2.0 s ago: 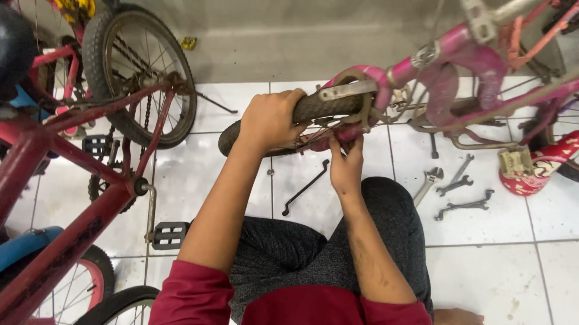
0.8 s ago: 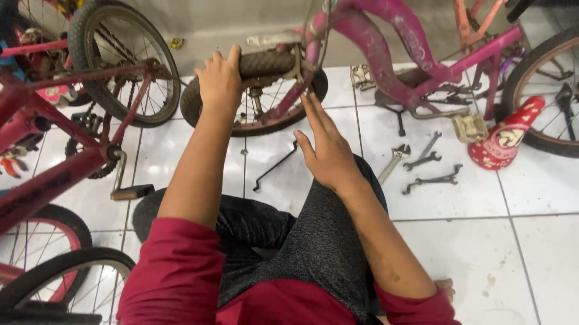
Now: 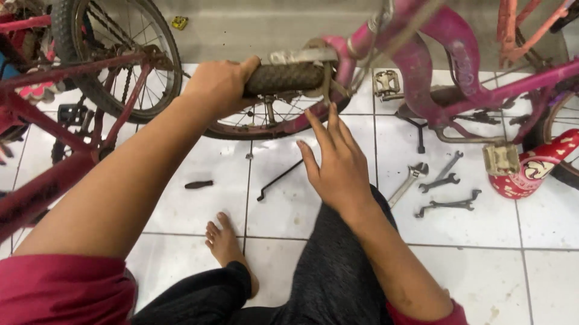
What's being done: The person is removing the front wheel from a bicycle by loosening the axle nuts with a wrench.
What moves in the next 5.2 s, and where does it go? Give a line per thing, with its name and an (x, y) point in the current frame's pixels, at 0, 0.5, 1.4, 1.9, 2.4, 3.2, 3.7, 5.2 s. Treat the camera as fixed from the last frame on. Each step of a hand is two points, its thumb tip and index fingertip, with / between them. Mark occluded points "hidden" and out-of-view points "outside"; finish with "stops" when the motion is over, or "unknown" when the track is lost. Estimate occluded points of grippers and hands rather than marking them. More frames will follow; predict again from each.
pink bicycle: (421, 50) (421, 38) (410, 40) (403, 48) (391, 35) (389, 31) (396, 24) (393, 24)
bicycle front wheel: (270, 99) (275, 90) (266, 91) (264, 93) (264, 89) (269, 91) (267, 87) (266, 75)
left hand: (256, 101)/(247, 71) (257, 99)/(255, 73) (270, 97)/(256, 72) (261, 100)/(258, 72) (265, 98)/(268, 66) (265, 95)/(275, 65) (264, 93)/(269, 62) (286, 85)/(270, 61)
right hand: (301, 145)/(309, 113) (311, 135)/(310, 118) (315, 136)/(344, 111) (323, 118)/(331, 121) (343, 63)/(347, 68) (332, 36)/(331, 32) (340, 26)/(341, 32) (333, 29)/(331, 29)

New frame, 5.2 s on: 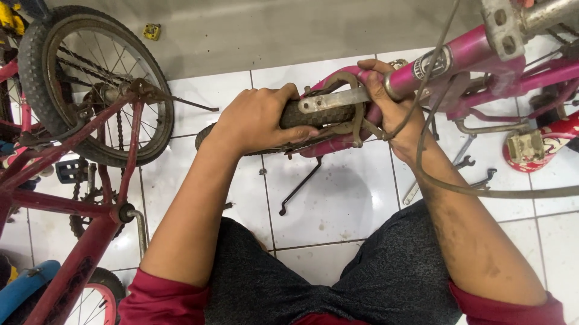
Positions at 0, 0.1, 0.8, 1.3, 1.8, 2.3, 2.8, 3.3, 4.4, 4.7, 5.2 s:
pink bicycle: (441, 68) (441, 69) (443, 70) (450, 73) (459, 69) (464, 68) (441, 66) (453, 64) (434, 81) (428, 75) (425, 77)
bicycle front wheel: (289, 122) (289, 125) (288, 125) (283, 130) (288, 129) (289, 126) (283, 130) (278, 129) (275, 130) (279, 123) (277, 126)
left hand: (316, 133)/(290, 103) (308, 137)/(290, 104) (304, 137)/(292, 106) (299, 144)/(295, 106) (303, 136)/(300, 106) (298, 128)/(301, 99) (302, 133)/(294, 98) (232, 141)/(234, 125) (245, 138)/(245, 123) (246, 132)/(249, 119) (246, 131)/(248, 119)
right hand: (370, 79)/(360, 66) (367, 78)/(361, 64) (392, 71)/(381, 85) (394, 73)/(398, 84) (401, 70)/(404, 80) (405, 69)/(408, 79) (390, 75)/(390, 83) (404, 71)/(401, 80) (389, 83)/(387, 94) (391, 77)/(388, 79) (381, 90)/(379, 73)

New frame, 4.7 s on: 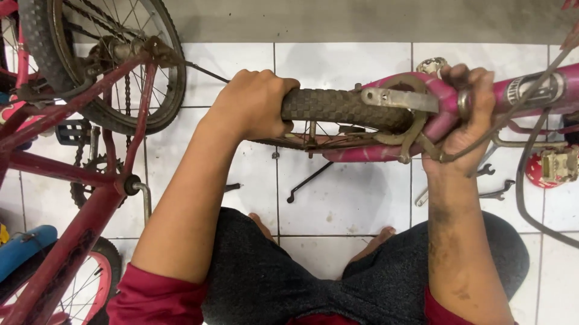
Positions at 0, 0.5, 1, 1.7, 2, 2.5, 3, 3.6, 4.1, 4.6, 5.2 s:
pink bicycle: (529, 92) (526, 94) (527, 97) (549, 90) (562, 95) (563, 92) (570, 98) (568, 106) (551, 104) outside (565, 105)
bicycle front wheel: (315, 117) (312, 120) (311, 115) (313, 115) (315, 117) (317, 122) (332, 126) (344, 137) (346, 139) (340, 143) (347, 146)
left hand: (277, 123)/(282, 108) (277, 122)/(280, 108) (258, 112)/(266, 90) (250, 116)/(251, 100) (250, 131)/(246, 94) (250, 130)/(248, 110) (299, 137)/(300, 86) (329, 130)/(334, 103) (329, 138)/(336, 103) (312, 137)/(325, 104) (335, 122)/(351, 108)
right hand: (481, 88)/(468, 87) (460, 101)/(463, 80) (478, 88)/(472, 91) (495, 82)/(489, 87) (505, 86)/(493, 89) (491, 93)/(483, 97) (493, 100)/(484, 101) (488, 105)/(482, 108) (469, 101)/(463, 107) (500, 106)/(491, 109) (491, 106)/(482, 108)

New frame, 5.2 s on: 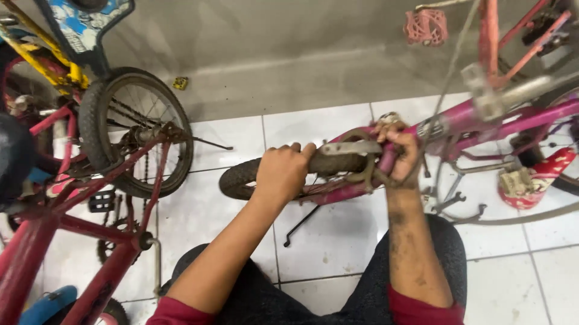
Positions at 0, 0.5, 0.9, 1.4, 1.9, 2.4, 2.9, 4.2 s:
pink bicycle: (441, 128) (436, 127) (435, 127) (438, 128) (442, 129) (433, 127) (438, 134) (429, 123)
bicycle front wheel: (303, 173) (298, 165) (298, 165) (310, 168) (305, 171) (310, 176) (296, 162) (292, 154)
left hand: (297, 158)/(309, 147) (257, 124)/(230, 63) (298, 107)/(260, 79) (322, 133)/(306, 114) (317, 168)/(312, 149) (314, 173)/(305, 156) (280, 180)/(284, 144) (288, 177)/(285, 156)
right hand: (397, 134)/(394, 136) (390, 132)/(390, 134) (391, 137)/(389, 136) (389, 138)/(389, 142) (392, 138)/(391, 142) (384, 137)/(383, 141) (388, 136)/(388, 141) (385, 133)/(387, 137)

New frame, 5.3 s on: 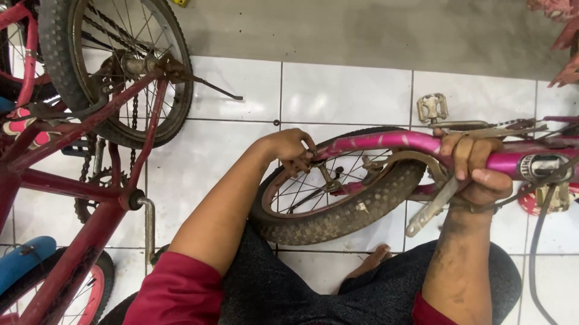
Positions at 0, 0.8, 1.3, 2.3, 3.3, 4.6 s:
pink bicycle: (534, 166) (536, 164) (536, 160) (541, 157) (551, 164) (559, 169)
bicycle front wheel: (335, 190) (340, 188) (343, 187) (350, 181) (367, 194) (355, 173)
small metal axle nut: (308, 157) (315, 155) (318, 153) (283, 134) (329, 164) hidden
left hand: (307, 158)/(312, 154) (315, 158)/(317, 153) (312, 156)/(314, 152) (282, 136)/(279, 138) (340, 245)/(369, 174) (345, 199)/(336, 166)
right hand: (479, 174)/(481, 178) (475, 170)/(480, 174) (471, 166)/(475, 169) (475, 166)/(480, 169) (482, 166)/(479, 169) (493, 166)/(490, 170)

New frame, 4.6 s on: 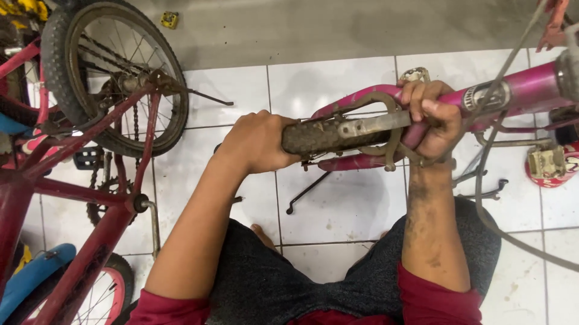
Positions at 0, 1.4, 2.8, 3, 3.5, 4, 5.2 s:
pink bicycle: (489, 97) (495, 94) (502, 102) (505, 102) (504, 97) (516, 92) (511, 88)
bicycle front wheel: (312, 140) (311, 141) (319, 150) (319, 149) (312, 149) (315, 150) (324, 142)
left hand: (301, 162)/(295, 137) (291, 164)/(287, 137) (322, 150)/(310, 131) (321, 155)/(315, 127) (308, 145)/(310, 128) (307, 151)/(310, 129) (320, 144)/(308, 134)
right hand: (430, 108)/(432, 114) (434, 105)/(436, 113) (434, 111)/(434, 117) (436, 111)/(436, 118) (443, 108)/(445, 114) (450, 107)/(450, 114) (442, 106)/(443, 114)

